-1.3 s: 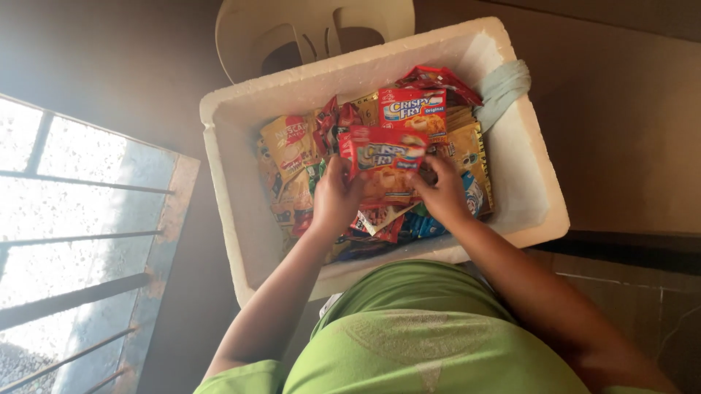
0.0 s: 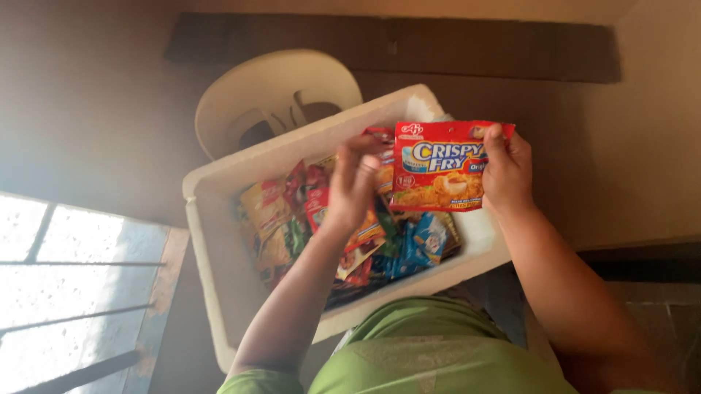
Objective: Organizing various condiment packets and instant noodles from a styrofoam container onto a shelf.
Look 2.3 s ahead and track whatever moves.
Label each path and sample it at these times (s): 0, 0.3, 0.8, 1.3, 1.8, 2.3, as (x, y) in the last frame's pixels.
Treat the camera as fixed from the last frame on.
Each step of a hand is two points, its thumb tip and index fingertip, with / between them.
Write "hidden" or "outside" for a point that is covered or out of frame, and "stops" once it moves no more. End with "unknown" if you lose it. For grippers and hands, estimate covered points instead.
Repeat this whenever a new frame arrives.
red Crispy Fry packet: (447, 166) (501, 140) (547, 121) (565, 83) (556, 87) hidden
red Crispy Fry packet: (350, 228) (350, 228) (350, 228) (350, 228) (350, 228) (327, 236)
left hand: (373, 156)/(373, 147) (453, 154)/(454, 154) (507, 144)/(504, 123) (512, 115)/(516, 99) (398, 187)/(399, 180) (327, 243)/(306, 234)
right hand: (500, 126)/(478, 129) (539, 130)/(517, 128) (554, 144)/(555, 143) (573, 120)/(575, 107) (426, 182)/(423, 176) (360, 223)/(365, 209)

